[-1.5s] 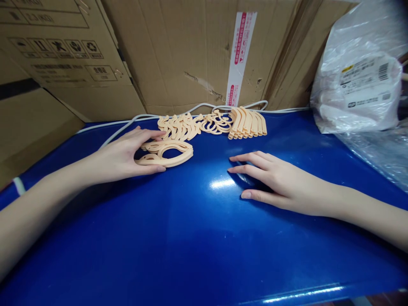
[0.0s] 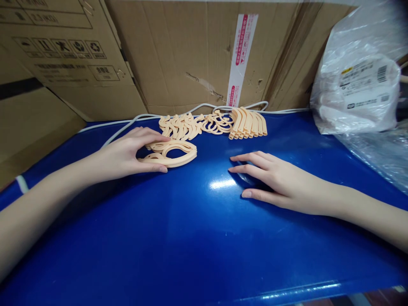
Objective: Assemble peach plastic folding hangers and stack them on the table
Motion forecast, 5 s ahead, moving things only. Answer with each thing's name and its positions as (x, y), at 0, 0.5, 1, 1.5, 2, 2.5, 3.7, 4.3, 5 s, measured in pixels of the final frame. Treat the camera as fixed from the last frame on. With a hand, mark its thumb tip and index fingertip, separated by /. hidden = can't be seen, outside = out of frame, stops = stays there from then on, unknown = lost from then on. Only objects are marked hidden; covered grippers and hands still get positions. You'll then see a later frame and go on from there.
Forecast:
left hand: (168, 169)/(170, 139) (156, 146)/(156, 128) (143, 141)/(136, 139) (149, 165)/(141, 153) (142, 165)/(136, 166) (144, 167)/(136, 166) (205, 206)/(218, 177) (203, 206)/(214, 178) (202, 207)/(213, 178)
right hand: (244, 196)/(229, 174) (243, 196)/(229, 174) (244, 195)/(230, 173) (244, 195)/(230, 173) (245, 195)/(230, 173) (245, 195)/(230, 173) (242, 195)/(227, 173) (263, 126)/(259, 121) (263, 125)/(271, 123)

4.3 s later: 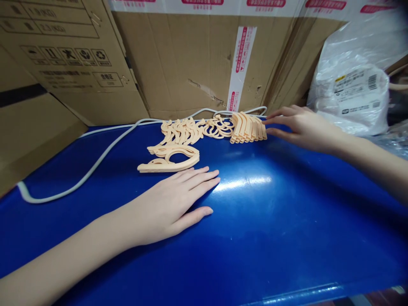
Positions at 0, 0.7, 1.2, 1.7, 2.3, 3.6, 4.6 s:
long curved peach hanger arm: (259, 127) (264, 126) hidden hidden (227, 185) stops
long curved peach hanger arm: (263, 127) (268, 127) hidden hidden (229, 191) stops
peach plastic hanger hook: hidden hidden hidden hidden hidden (214, 120) (236, 156)
left hand: (213, 211)/(222, 182) (212, 211)/(220, 183) (212, 211)/(220, 183) (216, 213)/(218, 176) (214, 202)/(224, 179) (203, 198)/(196, 190) (209, 205)/(198, 195)
right hand: (266, 132)/(261, 127) (265, 130)/(272, 129) unknown

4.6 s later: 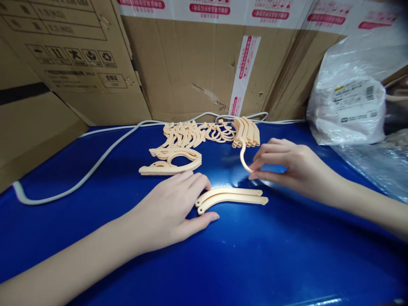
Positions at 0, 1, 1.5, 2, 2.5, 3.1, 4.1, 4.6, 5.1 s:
peach plastic hanger hook: (244, 162) (252, 172) (252, 172) (251, 173) (251, 173) (252, 173) (256, 171) stops
left hand: (217, 211)/(205, 201) (221, 213)/(221, 200) (222, 211)/(222, 200) (221, 212)/(222, 200) (222, 213)/(223, 199) (197, 136)/(185, 135) unknown
right hand: (250, 176)/(252, 175) (260, 183)/(257, 179) (264, 180)/(256, 179) (261, 183)/(257, 180) (261, 183)/(256, 179) (263, 181)/(257, 180) (268, 180)/(261, 178) stops

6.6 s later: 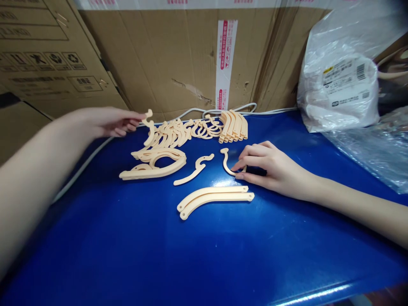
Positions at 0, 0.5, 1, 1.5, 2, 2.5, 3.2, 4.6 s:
notched peach hanger connector: hidden (187, 160) (196, 172) (195, 172) (195, 172) (195, 173) (198, 171) (199, 169)
right hand: (238, 176)/(233, 175) (236, 177)/(231, 176) (237, 177)/(232, 176) (236, 177)/(231, 176) (236, 177)/(232, 176) (236, 177)/(231, 176) (236, 177)/(231, 176) (232, 157)/(222, 155)

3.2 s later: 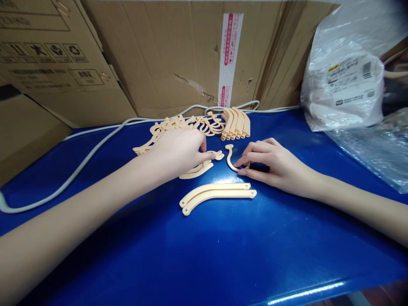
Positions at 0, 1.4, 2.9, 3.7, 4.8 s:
long curved peach hanger arm: (214, 186) (214, 186) (218, 187) (228, 184) (173, 194)
long curved peach hanger arm: (219, 194) (219, 194) (225, 196) (242, 199) (231, 196)
peach plastic hanger hook: (231, 167) (232, 169) (238, 153) (227, 143) (224, 151)
left hand: (217, 154)/(200, 156) (196, 207)/(198, 198) (205, 204)/(205, 199) (220, 200)/(217, 198) (194, 155)/(193, 179)
right hand: (240, 173)/(235, 171) (236, 153)/(226, 151) (238, 153)/(237, 155) (220, 159)/(229, 166) (217, 173)/(222, 179)

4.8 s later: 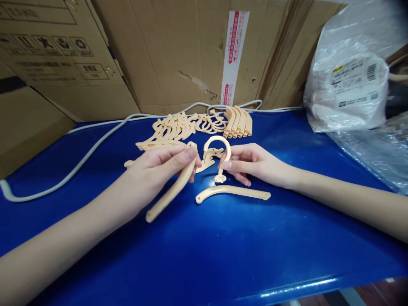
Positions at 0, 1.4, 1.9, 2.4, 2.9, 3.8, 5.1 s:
long curved peach hanger arm: (175, 188) (205, 176) (209, 177) (211, 176) (212, 178) (209, 182) (171, 198)
peach plastic hanger hook: (226, 145) (231, 139) (226, 144) (225, 145) (226, 145) (226, 145) (181, 134)
left hand: (198, 147)/(195, 172) (209, 180)/(204, 178) (212, 182)/(208, 182) (210, 183)/(208, 175) (211, 184)/(205, 177) (209, 187)/(204, 182) (200, 163)/(202, 172)
right hand: (219, 166)/(224, 172) (224, 156)/(224, 142) (224, 160)/(215, 133) (223, 162)/(215, 137) (222, 164)/(214, 139) (223, 159)/(211, 137) (222, 176)/(219, 185)

